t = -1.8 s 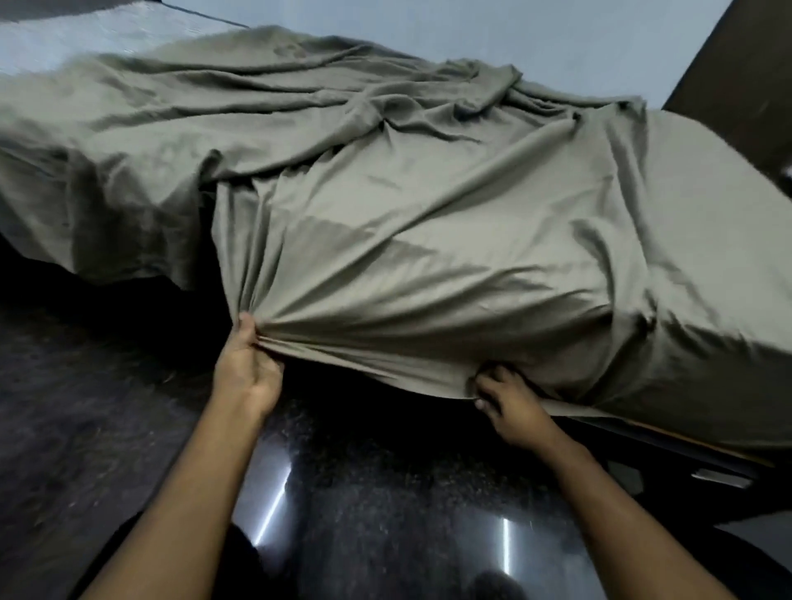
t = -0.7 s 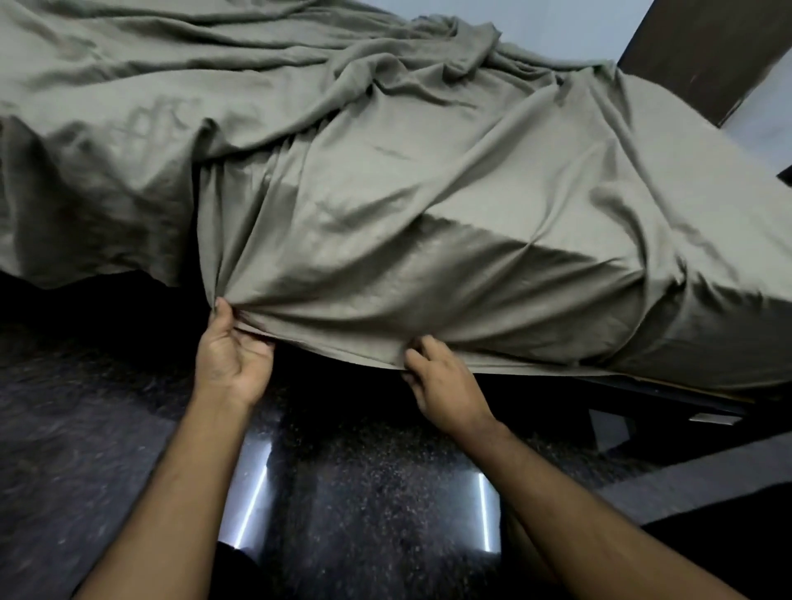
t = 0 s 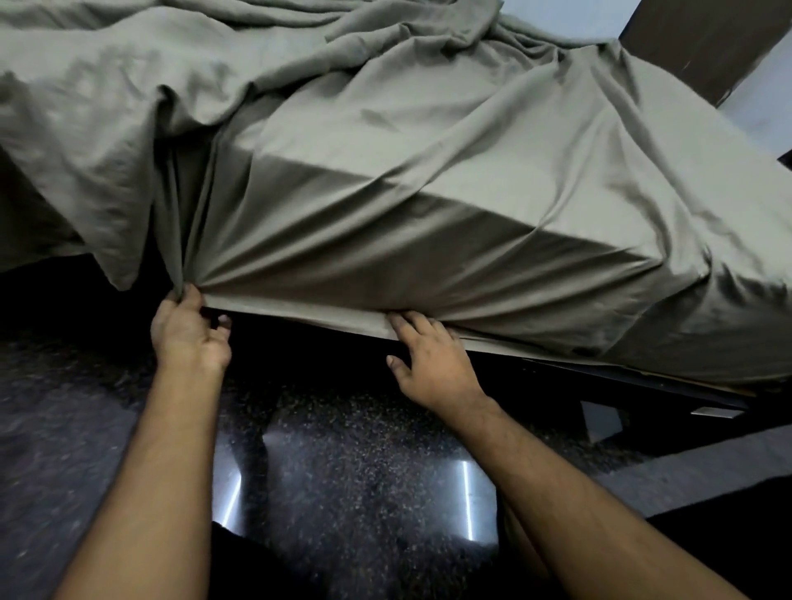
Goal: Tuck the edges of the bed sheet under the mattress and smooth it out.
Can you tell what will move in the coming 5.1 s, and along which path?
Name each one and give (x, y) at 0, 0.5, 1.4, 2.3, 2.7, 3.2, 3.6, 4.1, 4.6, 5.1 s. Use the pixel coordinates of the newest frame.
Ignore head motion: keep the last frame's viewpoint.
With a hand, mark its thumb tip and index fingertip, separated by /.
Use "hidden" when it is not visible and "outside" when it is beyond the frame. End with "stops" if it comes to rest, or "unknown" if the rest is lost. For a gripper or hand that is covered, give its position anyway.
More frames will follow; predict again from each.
olive green bed sheet: (384, 155) (380, 155) (409, 145) (451, 172) (428, 135) (354, 76) (365, 40) outside outside outside
left hand: (196, 284)/(200, 282) (179, 282)/(165, 277) (465, 358)/(461, 336) (452, 335)/(441, 349) (458, 324)/(442, 329) (323, 297)/(321, 282) (110, 163)/(109, 125) outside outside outside
right hand: (391, 356)/(393, 311) (410, 352)/(399, 315) (471, 369)/(465, 343) (495, 330)/(501, 344) (499, 372)/(506, 341) (414, 291)/(416, 260) (190, 149)/(190, 95) outside outside outside

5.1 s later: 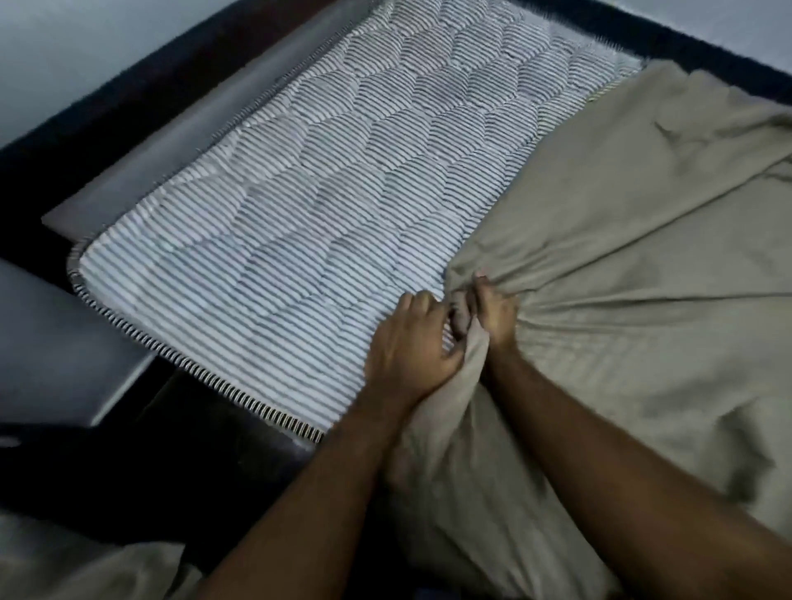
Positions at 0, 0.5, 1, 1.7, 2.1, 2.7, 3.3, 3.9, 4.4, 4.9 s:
olive green bed sheet: (643, 309) (579, 292) (581, 367) outside outside outside outside outside (561, 555) (436, 430)
left hand: (467, 335)/(442, 322) (441, 311)/(433, 305) (448, 300)/(455, 305) (526, 394)/(546, 383) (354, 337)/(352, 380) (444, 450)/(419, 466) (399, 423)/(416, 464) (396, 314)/(404, 387) outside outside/(3, 222)
right hand: (480, 273)/(473, 287) (462, 265)/(457, 304) (505, 263)/(497, 298) (684, 532)/(738, 596) (411, 503)/(406, 457) (478, 492)/(453, 473) (486, 512)/(429, 445) (506, 564)/(452, 480) (248, 498)/(274, 387) (229, 498)/(232, 476)

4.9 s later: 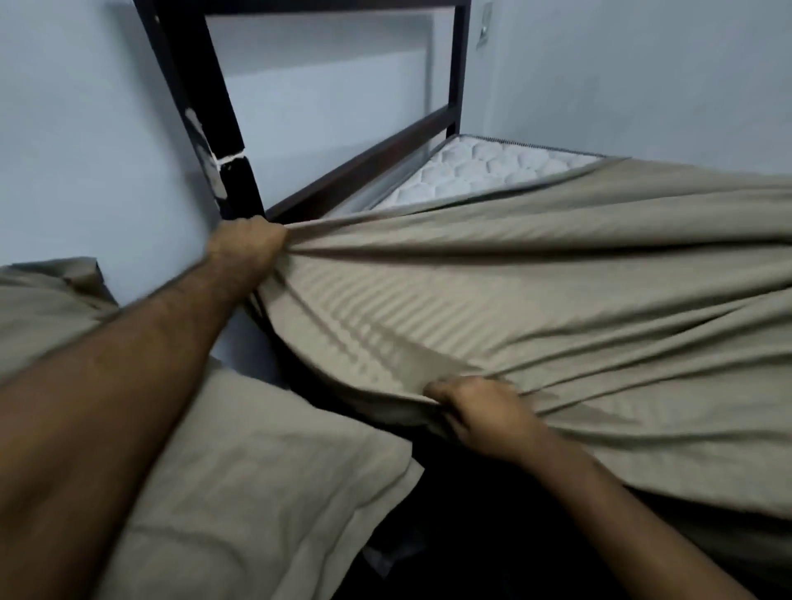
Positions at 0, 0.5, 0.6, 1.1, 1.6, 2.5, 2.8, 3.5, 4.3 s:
olive green bed sheet: (594, 309) (563, 306) (561, 304) (556, 296) (547, 297) (554, 306) (557, 307) (528, 276) (468, 274)
left hand: (270, 242)/(272, 240) (292, 270)/(284, 252) (307, 272)/(281, 245) (318, 225)/(327, 227) (340, 238)/(360, 220) (222, 237)/(210, 245) (216, 281)/(202, 278) (300, 214)/(294, 218) (293, 243)/(293, 224)
right hand: (436, 409)/(429, 401) (429, 321)/(444, 300) (426, 315)/(441, 310) (456, 278)/(462, 264) (433, 281)/(432, 298) (355, 316)/(363, 322) (389, 353)/(377, 345) (398, 265)/(405, 262) (332, 239)/(335, 234)

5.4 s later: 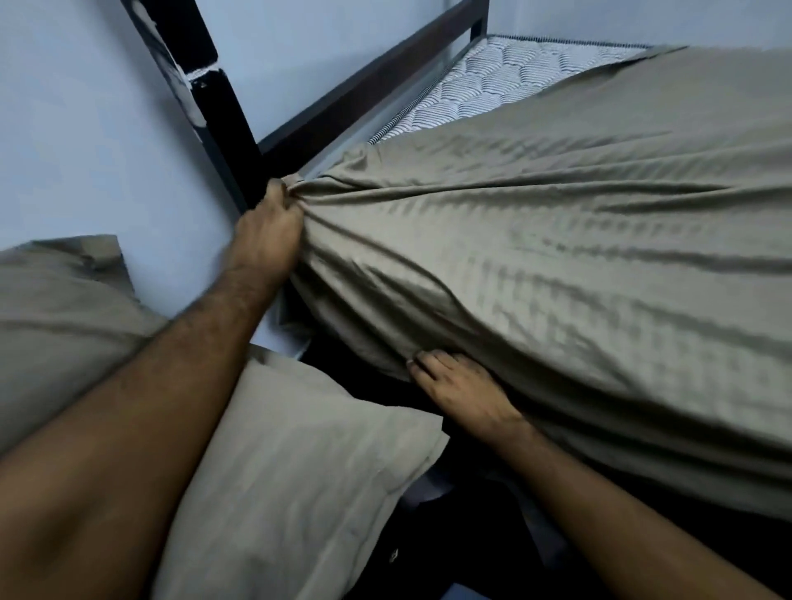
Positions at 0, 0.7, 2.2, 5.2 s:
olive green bed sheet: (588, 235) (541, 249) (471, 257) hidden
left hand: (290, 216)/(288, 204) (349, 378)/(365, 341) (360, 337)/(343, 345) unknown
right hand: (440, 390)/(420, 367) (410, 401)/(409, 400) (385, 389)/(379, 357) unknown

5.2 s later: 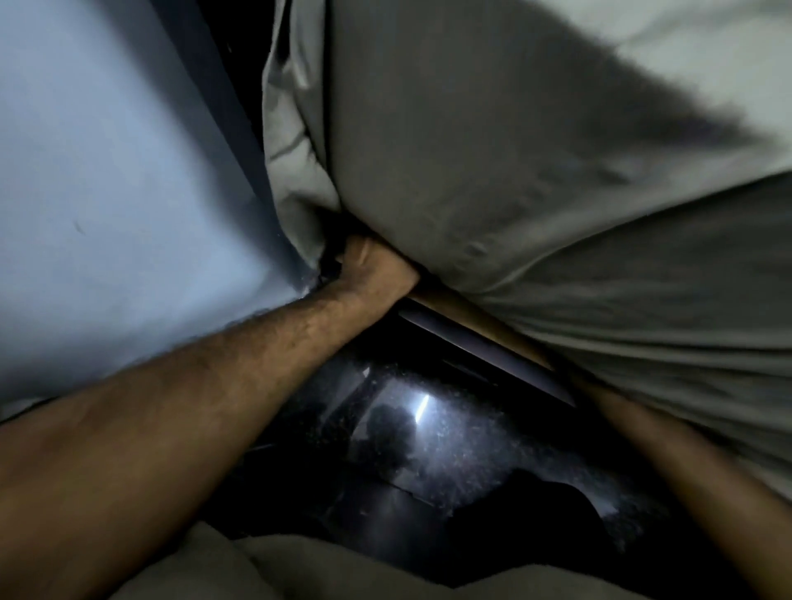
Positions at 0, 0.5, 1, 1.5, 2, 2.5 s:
olive green bed sheet: hidden hidden (599, 106) (588, 115) (648, 138) (665, 121)

